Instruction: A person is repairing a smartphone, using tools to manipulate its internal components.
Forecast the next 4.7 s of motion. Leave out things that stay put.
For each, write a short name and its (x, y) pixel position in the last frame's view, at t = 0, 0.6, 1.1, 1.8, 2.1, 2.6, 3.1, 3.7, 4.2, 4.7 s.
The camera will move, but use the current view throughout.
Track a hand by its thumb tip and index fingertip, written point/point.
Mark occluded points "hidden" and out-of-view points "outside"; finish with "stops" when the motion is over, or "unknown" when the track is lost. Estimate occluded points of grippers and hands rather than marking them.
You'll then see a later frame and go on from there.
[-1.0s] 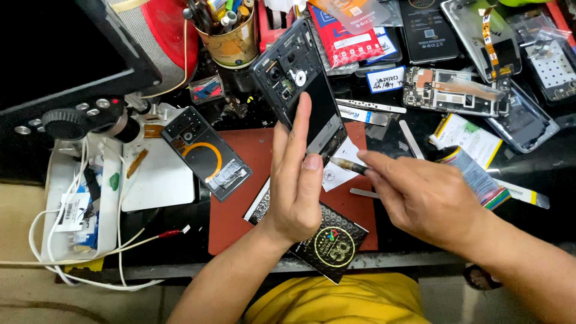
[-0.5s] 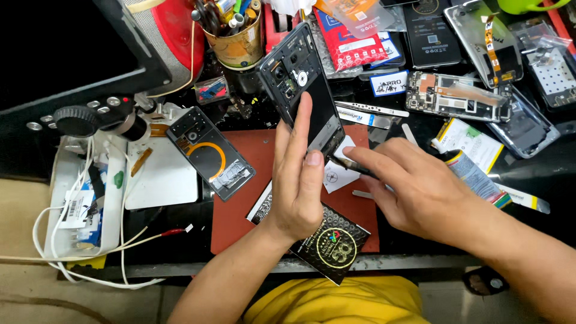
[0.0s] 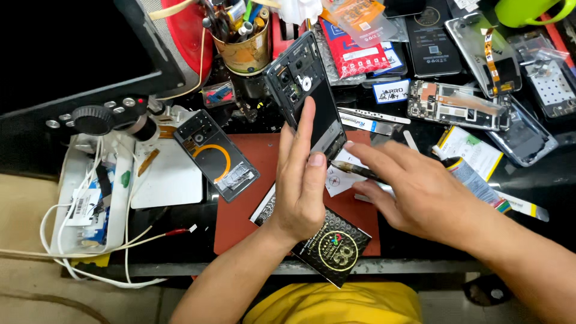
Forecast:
opened smartphone with exposed internals: (309, 99) (303, 102) (300, 111) (332, 127) (331, 131) (326, 123) (323, 125) (322, 120) (308, 97) (316, 97)
black-handled scraping knife with brass collar: (363, 172) (361, 167) (367, 171) (377, 151) (392, 136) (384, 150) (368, 158) (376, 157) (360, 178) (355, 176)
left hand: (313, 156)/(309, 102) (311, 151)/(304, 101) (299, 143)/(307, 106) (347, 150)/(345, 151) (353, 155)/(352, 147) (342, 146)/(346, 137) (333, 147)/(338, 149) (333, 144)/(341, 138) (302, 155)/(296, 98) (325, 168)/(319, 107)
right hand: (357, 187)/(350, 146) (357, 179)/(349, 144) (368, 183)/(361, 159) (375, 159)/(372, 138) (393, 144)/(393, 126) (382, 157)/(381, 140) (372, 166)/(369, 149) (379, 166)/(374, 150) (363, 187)/(360, 174) (361, 186)/(354, 174)

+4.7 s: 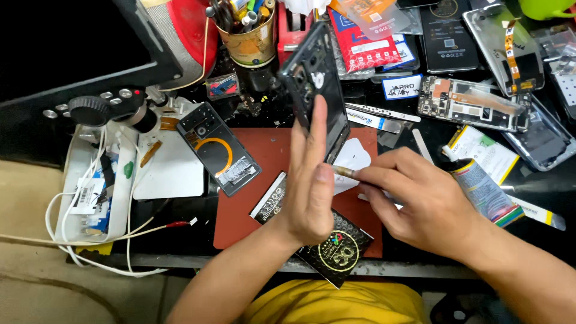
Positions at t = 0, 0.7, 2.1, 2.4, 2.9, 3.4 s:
opened smartphone with exposed internals: (317, 93) (301, 93) (332, 119) (332, 121) (328, 116) (327, 115)
black-handled scraping knife with brass collar: (356, 176) (371, 163) (376, 168) (370, 166) (381, 167) (380, 166)
left hand: (323, 168)/(320, 103) (316, 175)/(312, 111) (341, 151)/(345, 150) (336, 145)/(344, 152) stops
right hand: (363, 187)/(356, 174) (384, 176)/(370, 149) (376, 175)/(374, 165) (378, 177)/(371, 169) (382, 174)/(382, 162) (383, 174)/(383, 162)

